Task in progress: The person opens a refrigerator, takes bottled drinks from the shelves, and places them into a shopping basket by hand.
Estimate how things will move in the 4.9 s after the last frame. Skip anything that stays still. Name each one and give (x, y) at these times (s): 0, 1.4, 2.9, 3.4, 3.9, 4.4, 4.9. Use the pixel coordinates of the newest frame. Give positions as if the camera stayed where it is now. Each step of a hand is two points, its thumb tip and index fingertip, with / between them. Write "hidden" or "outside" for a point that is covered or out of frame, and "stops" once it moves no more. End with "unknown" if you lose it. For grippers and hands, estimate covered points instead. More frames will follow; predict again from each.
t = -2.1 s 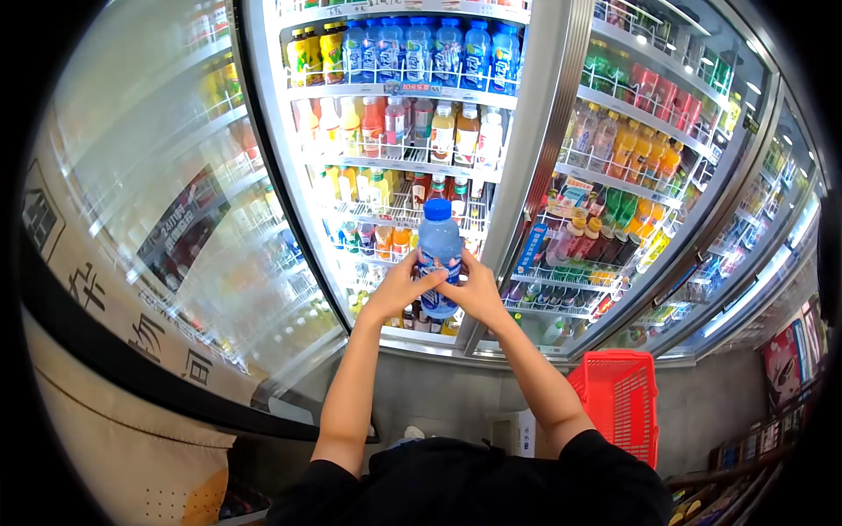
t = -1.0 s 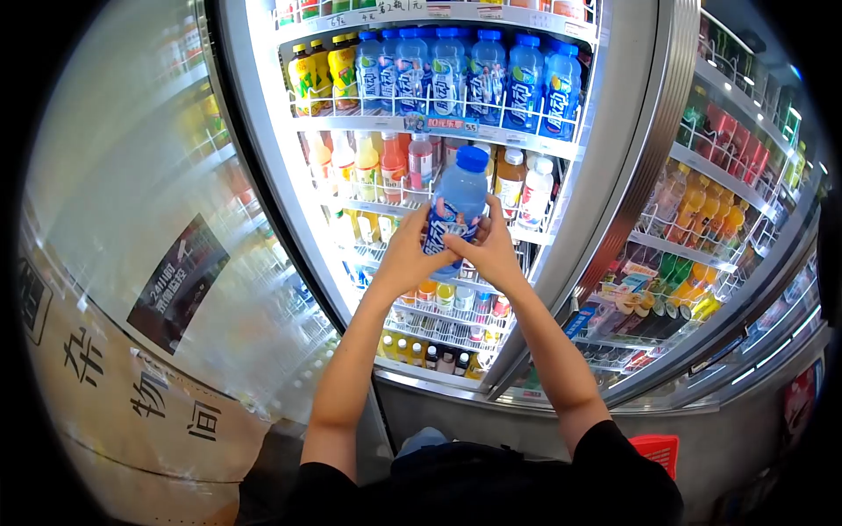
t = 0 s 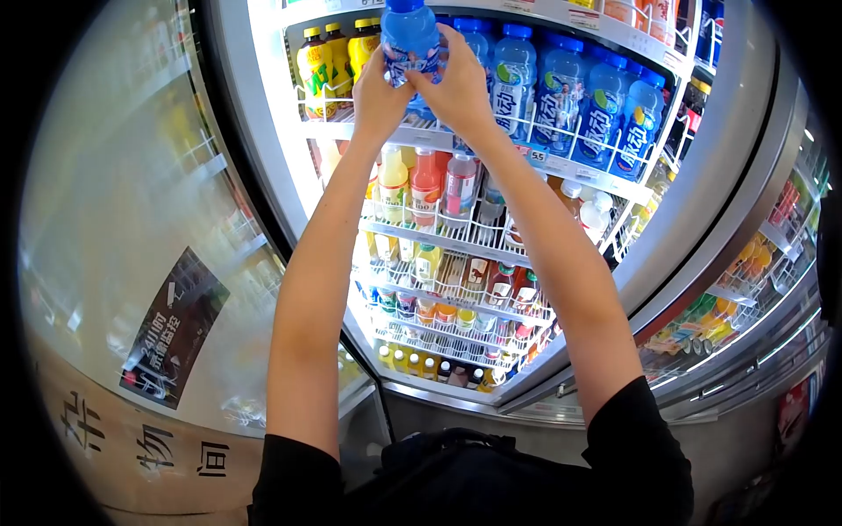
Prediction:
blue sports drink bottle: (410, 39) (426, 71) (413, 71) stops
left hand: (418, 78)/(397, 50) (431, 93)/(407, 75) (438, 89)/(408, 66) (498, 233)/(477, 202) (584, 413)/(588, 412) (529, 486)/(531, 481) (445, 446)/(455, 442)
right hand: (410, 76)/(439, 29) (437, 310)/(436, 295) (551, 497)/(540, 500) (563, 519)/(550, 524) (582, 507)/(578, 501) outside (521, 488)/(511, 481)

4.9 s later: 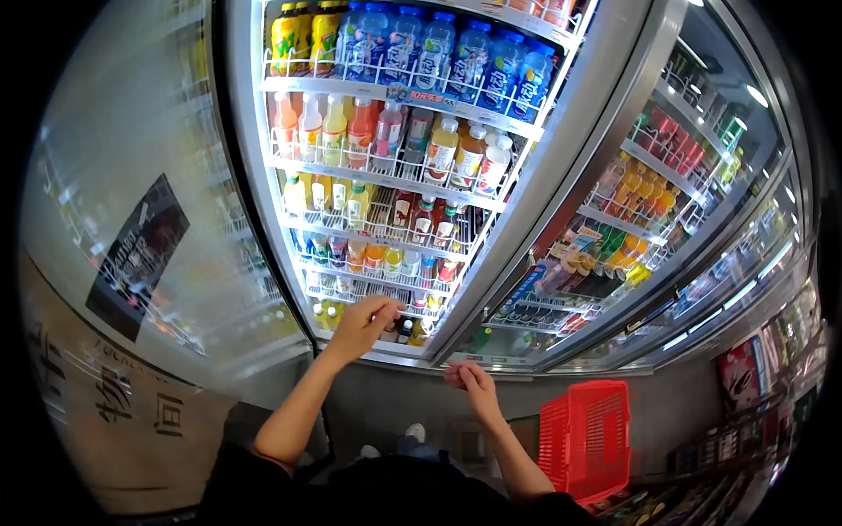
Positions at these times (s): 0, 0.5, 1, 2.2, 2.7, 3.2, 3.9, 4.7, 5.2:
left hand: (392, 308)/(398, 310) (373, 298)/(382, 299) (383, 263)/(391, 260) (341, 331)/(345, 331) (366, 358)/(369, 359) (335, 244)/(337, 243) (282, 197)/(288, 193) (285, 193)/(293, 195) (286, 193)/(295, 189)
right hand: (465, 372)/(455, 368) (429, 351)/(416, 351) (443, 311)/(430, 310) (414, 322)/(408, 325) (407, 339)/(402, 343) (386, 248)/(379, 250) (308, 198)/(309, 188) (304, 204)/(303, 198) (308, 203)/(307, 192)

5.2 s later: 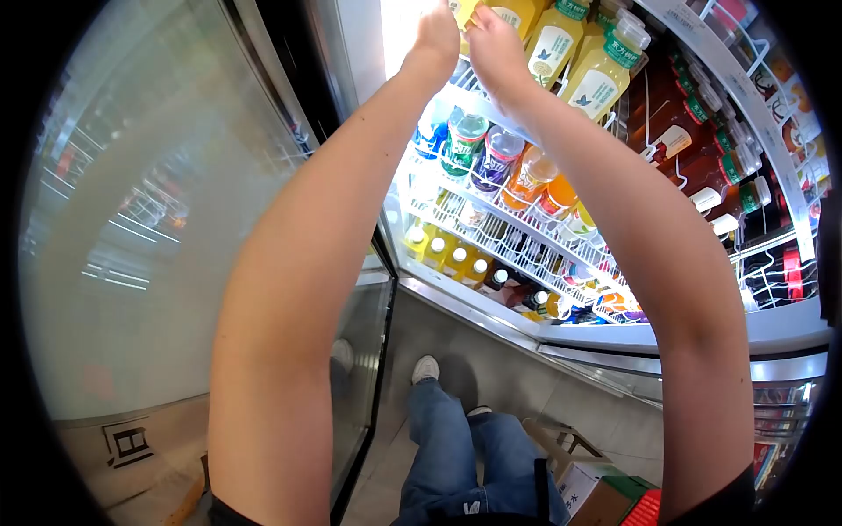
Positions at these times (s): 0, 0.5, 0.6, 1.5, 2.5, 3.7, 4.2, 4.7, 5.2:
yellow tea bottle with dark-patterned label: (455, 20) outside outside (724, 397) hidden (651, 509) (664, 511) stops
left hand: outside outside outside (756, 424)/(757, 358) unknown
right hand: (473, 32)/(474, 12) (493, 30)/outside (508, 27)/outside (719, 484)/(761, 401) unknown

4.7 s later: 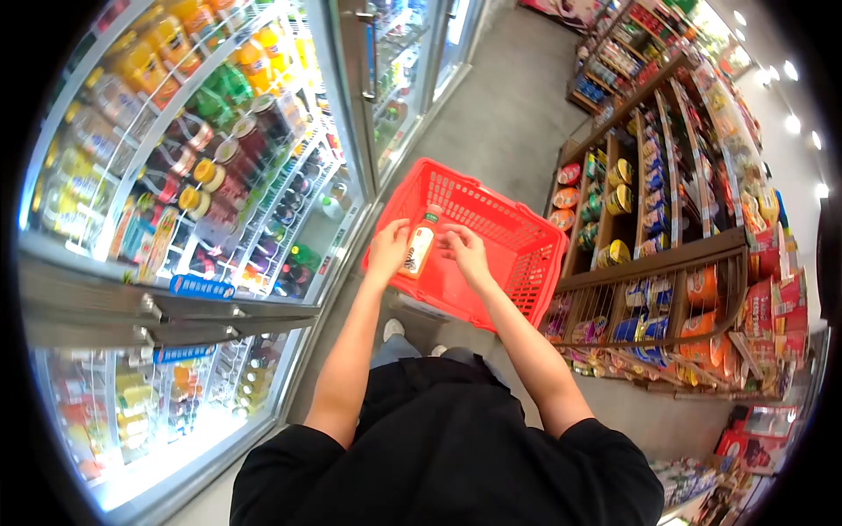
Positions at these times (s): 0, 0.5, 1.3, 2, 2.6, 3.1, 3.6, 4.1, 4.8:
glass refrigerator door: (164, 401) (164, 401) (122, 472) (132, 473) outside outside outside stops
left hand: (404, 228)/(406, 222) (341, 332)/(341, 318) (157, 365)/(174, 352) (145, 348)/(170, 360) (230, 455)/(264, 463) outside outside/(265, 521) (260, 521)/(260, 512) (186, 467)/(183, 457)
right hand: (449, 234)/(442, 229) (397, 297)/(381, 296) (239, 356)/(235, 359) (223, 372)/(218, 373) (259, 416)/(250, 412) outside/(330, 525) (327, 525)/outside (259, 476)/(256, 475) (183, 422)/(184, 421)

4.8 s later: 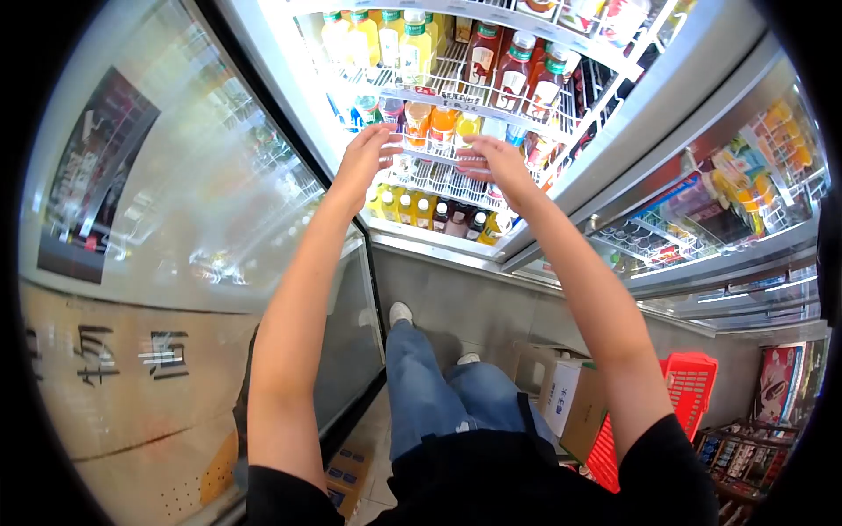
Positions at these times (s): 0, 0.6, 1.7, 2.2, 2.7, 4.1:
yellow tea bottle with green-patterned label: (414, 50) (416, 62) (403, 62) (425, 111) (513, 179) (674, 437)
left hand: (386, 133)/(396, 128) (387, 69)/(385, 54) (401, 74)/(377, 44) (434, 115)/(422, 100) (501, 183)/(502, 166) (669, 447)/(678, 418)
right hand: (477, 143)/(464, 140) (437, 66)/(436, 55) (415, 71)/(416, 46) (433, 145)/(449, 111) (539, 227)/(550, 182) (659, 463)/(671, 439)

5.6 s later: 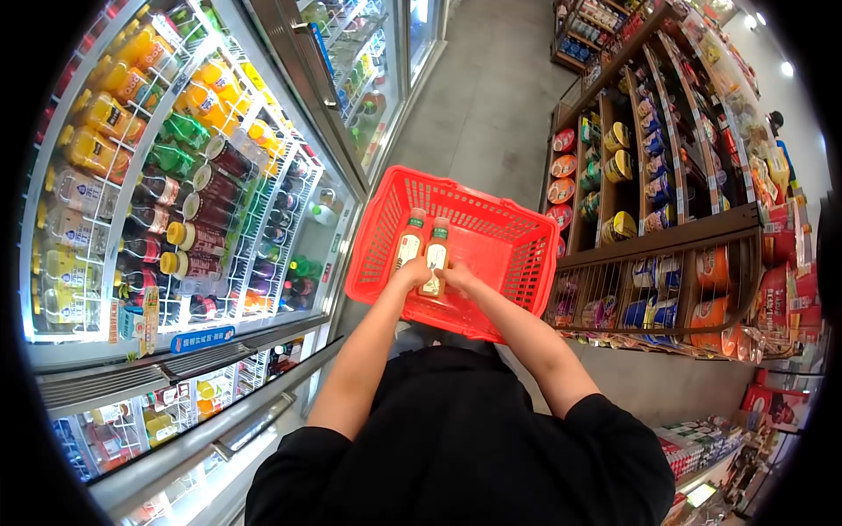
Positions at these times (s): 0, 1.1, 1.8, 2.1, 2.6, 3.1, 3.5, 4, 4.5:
glass refrigerator door: (184, 454) (184, 454) (184, 454) (184, 454) (151, 492) (167, 495) (173, 506) outside outside
left hand: (430, 274)/(428, 269) (382, 267)/(389, 255) (248, 455)/(239, 444) (199, 439)/(196, 423) (158, 409)/(183, 403) (162, 408)/(186, 417) (188, 429)/(215, 437) outside/(334, 525) (330, 525)/(319, 519)
right hand: (433, 269)/(435, 264) (430, 259)/(418, 252) (292, 403)/(284, 404) (264, 414)/(259, 412) (231, 392)/(228, 392) (241, 423)/(238, 420) (274, 416)/(269, 414) (309, 478)/(304, 478) (340, 519)/(333, 519)

